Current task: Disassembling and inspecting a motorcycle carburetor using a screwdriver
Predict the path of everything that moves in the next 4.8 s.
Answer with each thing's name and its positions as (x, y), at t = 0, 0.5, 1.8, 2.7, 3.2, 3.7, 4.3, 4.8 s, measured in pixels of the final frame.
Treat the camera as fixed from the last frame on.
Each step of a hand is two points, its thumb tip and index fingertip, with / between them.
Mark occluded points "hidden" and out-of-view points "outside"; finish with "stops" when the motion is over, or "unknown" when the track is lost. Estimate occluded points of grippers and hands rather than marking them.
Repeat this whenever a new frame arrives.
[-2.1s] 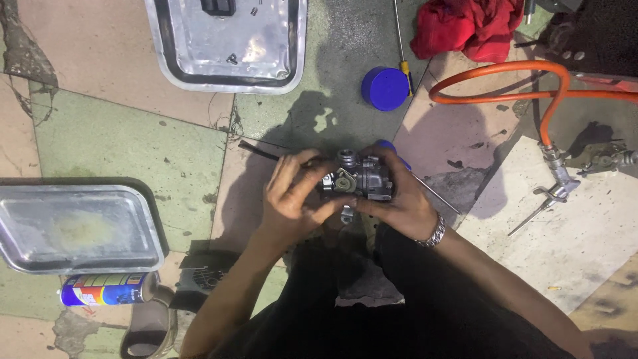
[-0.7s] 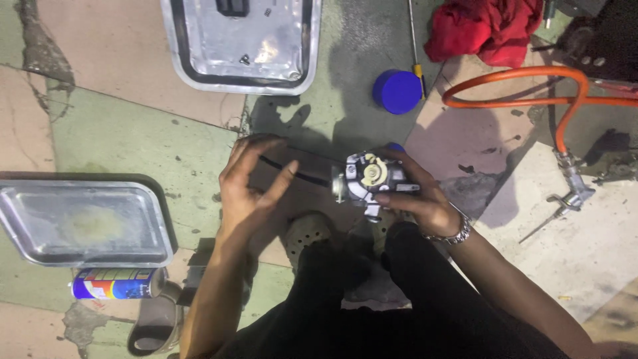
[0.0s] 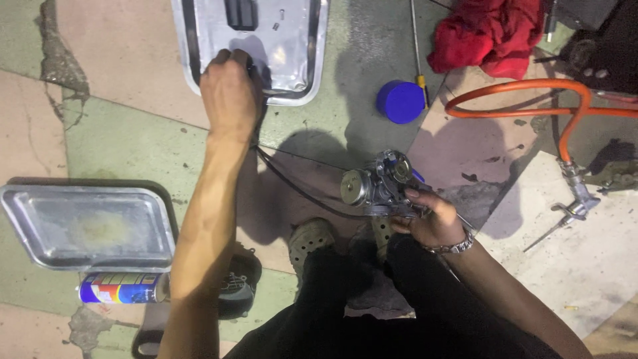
metal carburetor with black hose: (381, 187) (395, 190) (396, 180) (394, 179) (394, 179) (393, 180) (388, 181) (364, 199)
small bunch of metal screws: (293, 119) (333, 167) (329, 177) (325, 196) (324, 194) (326, 187) hidden hidden
left hand: (258, 60)/(250, 60) (332, 170)/(332, 162) (315, 176)/(335, 157) (335, 198)/(346, 170) (329, 203)/(348, 172) (318, 186)/(342, 162) (322, 167)/(331, 163) (335, 187)/(336, 165)
right hand: (413, 196)/(396, 190) (427, 184)/(391, 192) (425, 177)/(390, 187) (427, 180)/(391, 191) (427, 178)/(389, 190) (426, 180)/(390, 192) (408, 184)/(386, 181) (379, 244)/(377, 173)

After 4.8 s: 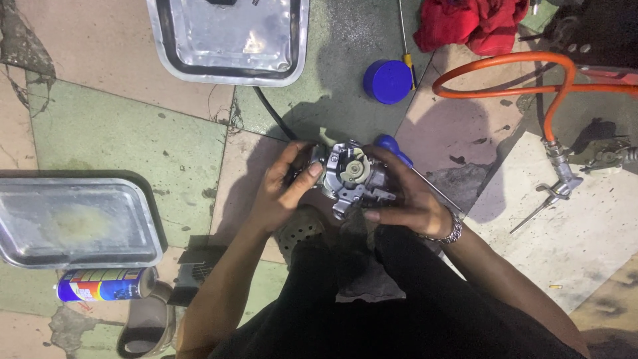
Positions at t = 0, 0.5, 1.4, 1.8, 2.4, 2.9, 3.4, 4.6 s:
metal carburetor with black hose: (351, 177) (352, 176) (381, 162) (381, 160) (370, 168) (365, 171) (364, 174) (367, 189)
small bunch of metal screws: hidden hidden (293, 174) (294, 175) (295, 175) (292, 178) (294, 181) (291, 193)
left hand: (321, 165)/(322, 143) (323, 168)/(322, 150) (278, 152)/(317, 136) (276, 155)/(315, 135) (326, 177)/(324, 151) (331, 179)/(324, 150) (337, 192)/(325, 145) (327, 205)/(324, 167)
right hand: (368, 223)/(363, 151) (365, 214)/(364, 149) (402, 182)/(403, 137) (398, 186)/(399, 140) (382, 199)/(384, 141) (381, 201)/(380, 143) (369, 211)/(386, 138) (373, 202)/(394, 167)

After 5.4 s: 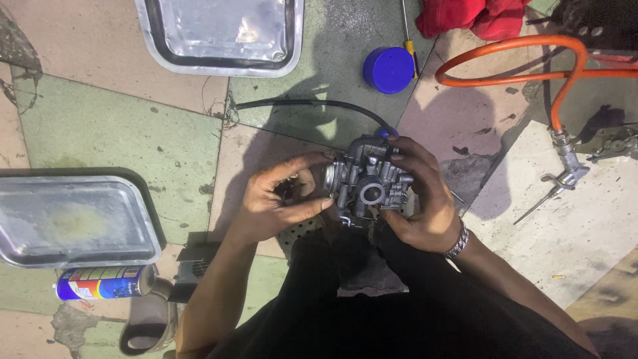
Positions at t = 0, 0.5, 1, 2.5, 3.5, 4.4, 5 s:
metal carburetor with black hose: (366, 183) (365, 183) (364, 178) (376, 167) (378, 171) (379, 173) (383, 172)
small bunch of metal screws: (289, 188) (288, 187) (288, 186) hidden hidden (233, 27) (233, 27)
left hand: (324, 200)/(318, 157) (330, 200)/(323, 157) (328, 198)/(321, 152) (276, 69)/(265, 36) (216, 11)/outside outside outside
right hand: (373, 195)/(394, 160) (375, 196)/(393, 159) (370, 202)/(389, 152) (402, 186)/(401, 147) (402, 197)/(401, 164) stops

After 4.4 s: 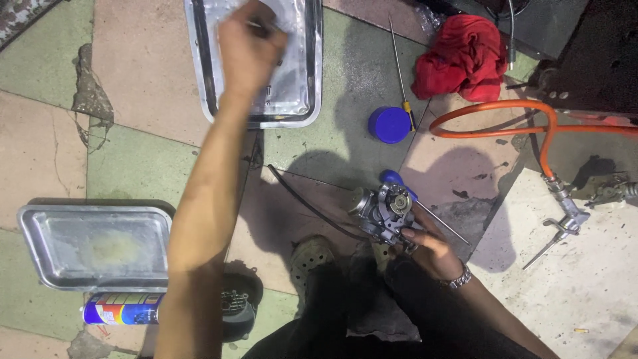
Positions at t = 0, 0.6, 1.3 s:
metal carburetor with black hose: (386, 210) (389, 210) (374, 183)
left hand: (274, 35)/(277, 29) (245, 5)/(234, 2) (241, 39)/(225, 17)
right hand: (408, 235)/(407, 203) (406, 231)/(406, 199) (396, 206)/(391, 176)

